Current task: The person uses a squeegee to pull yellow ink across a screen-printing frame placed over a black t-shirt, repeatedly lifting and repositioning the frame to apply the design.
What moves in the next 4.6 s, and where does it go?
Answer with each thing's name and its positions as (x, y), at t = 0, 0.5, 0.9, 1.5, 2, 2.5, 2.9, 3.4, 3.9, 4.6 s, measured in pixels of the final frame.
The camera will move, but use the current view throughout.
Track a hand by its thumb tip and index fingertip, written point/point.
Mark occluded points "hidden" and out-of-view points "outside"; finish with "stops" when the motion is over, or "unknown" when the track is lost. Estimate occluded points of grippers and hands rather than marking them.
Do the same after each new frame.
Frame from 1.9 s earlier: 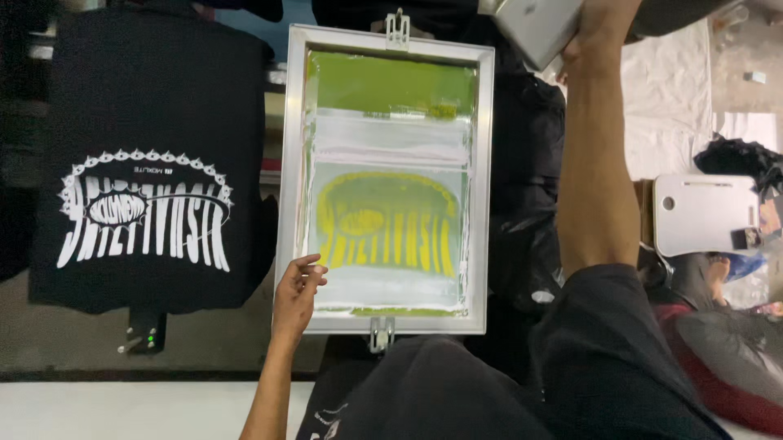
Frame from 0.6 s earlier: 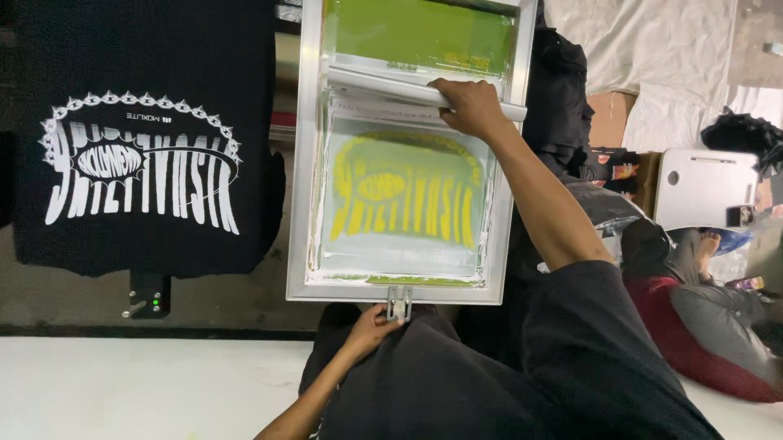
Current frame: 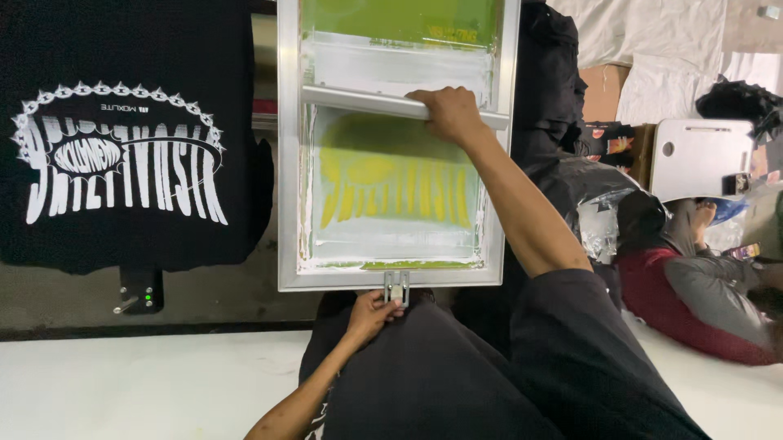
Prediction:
aluminum squeegee with yellow blade: (405, 106) (399, 246) (401, 269) (404, 72) (398, 170) (401, 272) (411, 99) (401, 76) (395, 175) (392, 270)
left hand: (400, 302)/(396, 294) (400, 304)/(397, 296) (401, 307)/(398, 301) (398, 300)/(396, 294) (396, 303)/(394, 295) (398, 308)/(398, 304) (396, 306)/(396, 298) (392, 301)/(393, 297) (394, 305)/(392, 297) (386, 342)/(375, 324)
right hand: (429, 123)/(411, 98) (423, 256)/(403, 240) (428, 276)/(406, 260) (434, 82)/(409, 60) (427, 182)/(402, 159) (431, 285)/(407, 261) (438, 109)/(416, 85) (427, 90)/(408, 66) (418, 190)/(397, 166) (443, 293)/(430, 258)

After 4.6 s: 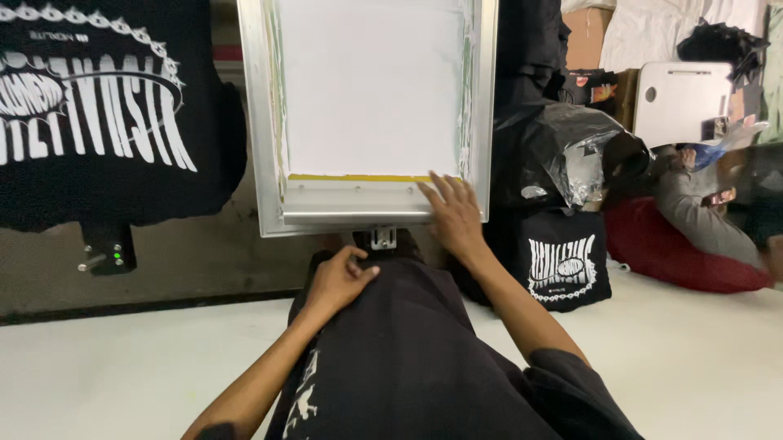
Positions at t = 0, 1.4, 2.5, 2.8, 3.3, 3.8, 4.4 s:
aluminum squeegee with yellow blade: (379, 200) (385, 157) (382, 187) (379, 124) (390, 38) (388, 168) (383, 172)
left hand: (377, 272)/(364, 258) (312, 190)/(314, 158) (319, 216)/(307, 186) (320, 148)/(307, 125) (305, 51)/(300, 27) (322, 185)/(312, 163) (319, 202)/(315, 172)
right hand: (434, 222)/(419, 184) (471, 185)/(453, 148) (463, 199)/(447, 174) (450, 123)/(443, 107) (480, 53)/(470, 32) (460, 172)/(453, 152) (453, 169)/(444, 153)

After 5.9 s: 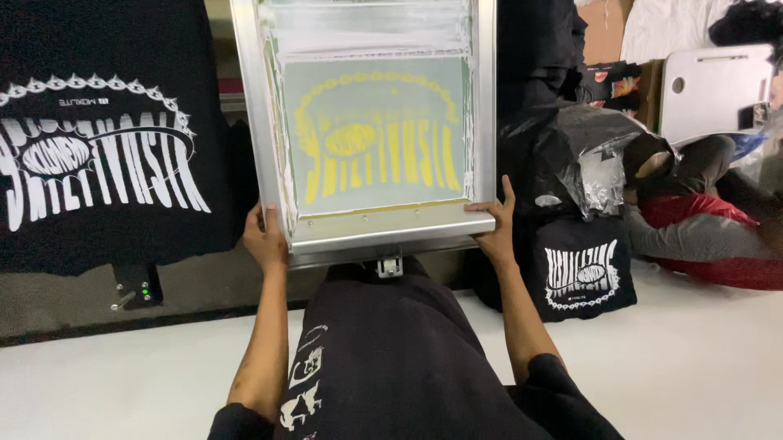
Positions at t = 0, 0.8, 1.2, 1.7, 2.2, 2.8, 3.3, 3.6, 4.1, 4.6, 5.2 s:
aluminum screen-printing frame: (371, 93) (217, 106) (201, 118) (209, 119) (209, 108) (206, 119) (204, 121) (218, 113) (205, 119) stops
aluminum squeegee with yellow blade: (390, 227) (243, 285) (227, 261) (237, 249) (238, 235) (236, 237) (240, 234) (234, 224) (204, 54) (229, 166) (244, 230)
left hand: (272, 204)/(265, 205) (102, 261)/(98, 257) (114, 238)/(118, 238) (130, 224)/(133, 225) (138, 212)/(135, 210) (137, 214)/(134, 210) (145, 264)/(132, 262) (271, 272)/(268, 257) (259, 269)/(267, 263) (267, 266)/(271, 260) (250, 283)/(246, 267)
right hand: (458, 225)/(470, 209) (326, 279)/(339, 257) (294, 259)/(304, 242) (299, 251)/(307, 235) (299, 235)/(309, 220) (291, 240)/(305, 222) (298, 241)/(276, 223) (268, 236)/(243, 219) (240, 63)/(212, 40) (264, 178)/(237, 155) (285, 245)/(258, 222)

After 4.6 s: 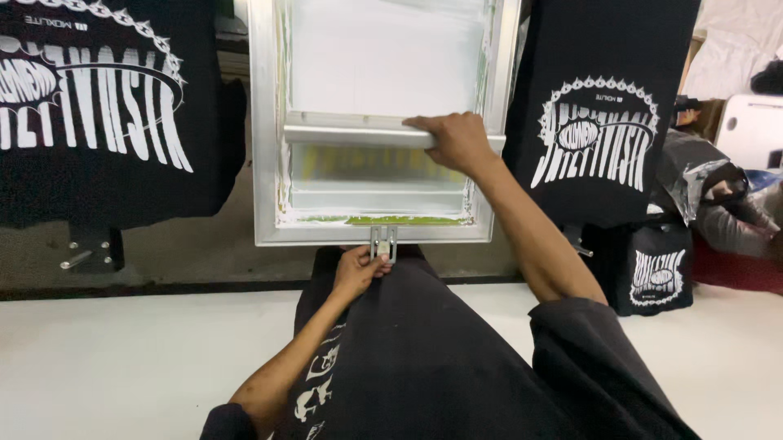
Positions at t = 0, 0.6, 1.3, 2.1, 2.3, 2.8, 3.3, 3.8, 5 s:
aluminum squeegee with yellow blade: (394, 132) (387, 209) (388, 208) (404, 23) (404, 22) (391, 196) (387, 216) (383, 190) (383, 197)
left hand: (386, 257)/(384, 252) (382, 273)/(363, 256) (378, 280)/(380, 271) (388, 258)/(385, 255) (388, 258)/(386, 255) (387, 257)/(382, 250) (353, 283)/(325, 244) (328, 206)/(319, 182) (319, 214)/(311, 189)
right hand: (431, 150)/(408, 121) (429, 231)/(412, 201) (429, 228)/(417, 199) (431, 36)/(405, 6) (431, 37)/(404, 7) (418, 214)/(392, 191) (460, 235)/(448, 204) (450, 191)/(447, 174) (453, 215)/(456, 186)

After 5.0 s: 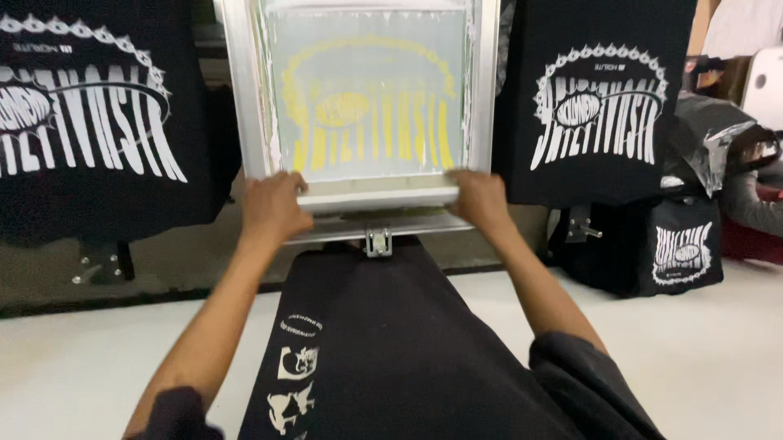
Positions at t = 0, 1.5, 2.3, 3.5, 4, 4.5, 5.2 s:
aluminum squeegee with yellow blade: (373, 194) (369, 43) (377, 211) (371, 100) (375, 164) (379, 201) (372, 127)
left hand: (310, 216)/(301, 192) (276, 61)/(281, 40) (312, 241)/(302, 212) (305, 103)/(290, 92) (305, 193)/(293, 162) (314, 228)/(303, 203) (318, 142)/(297, 124)
right hand: (447, 207)/(447, 178) (456, 57)/(456, 34) (454, 231)/(441, 196) (448, 115)/(443, 88) (465, 185)/(448, 152) (460, 216)/(447, 185) (445, 129)/(442, 108)

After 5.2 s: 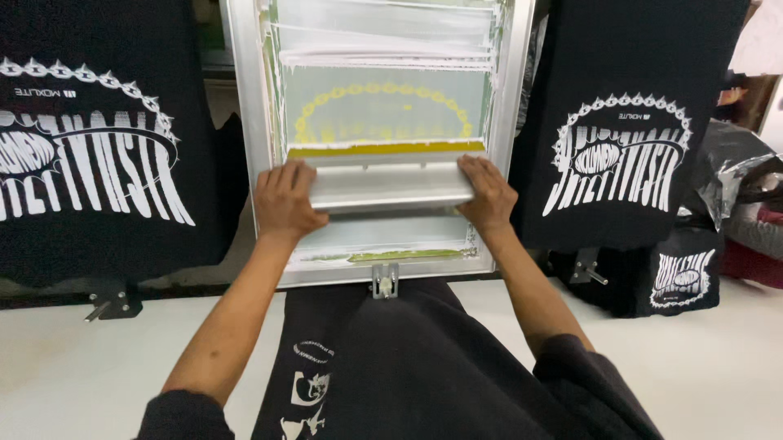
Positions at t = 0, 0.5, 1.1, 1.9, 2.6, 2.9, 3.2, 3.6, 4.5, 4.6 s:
aluminum screen-printing frame: (382, 112) (382, 112) (381, 121) (335, 110) (339, 117) (339, 106) (338, 95) (338, 93) (336, 97) (336, 100)
aluminum squeegee with yellow blade: (387, 180) (391, 208) (396, 248) (358, 288) (354, 269) (359, 261) (356, 251) (354, 238) stops
left hand: (331, 195)/(310, 178) (305, 236)/(310, 207) (256, 244)/(240, 236) (193, 262)/(198, 257) (194, 239)/(206, 240) (207, 233)/(214, 232) (204, 222)/(210, 220) (215, 215)/(212, 209) (223, 220)/(208, 212) (217, 234)/(185, 221)
right hand: (460, 181)/(459, 163) (479, 224)/(463, 195) (464, 254)/(478, 242) (442, 285)/(459, 269) (433, 275)/(453, 260) (433, 266)/(453, 248) (431, 258)/(452, 240) (426, 243)/(446, 227) (418, 245)/(438, 231) (416, 246)/(441, 231)

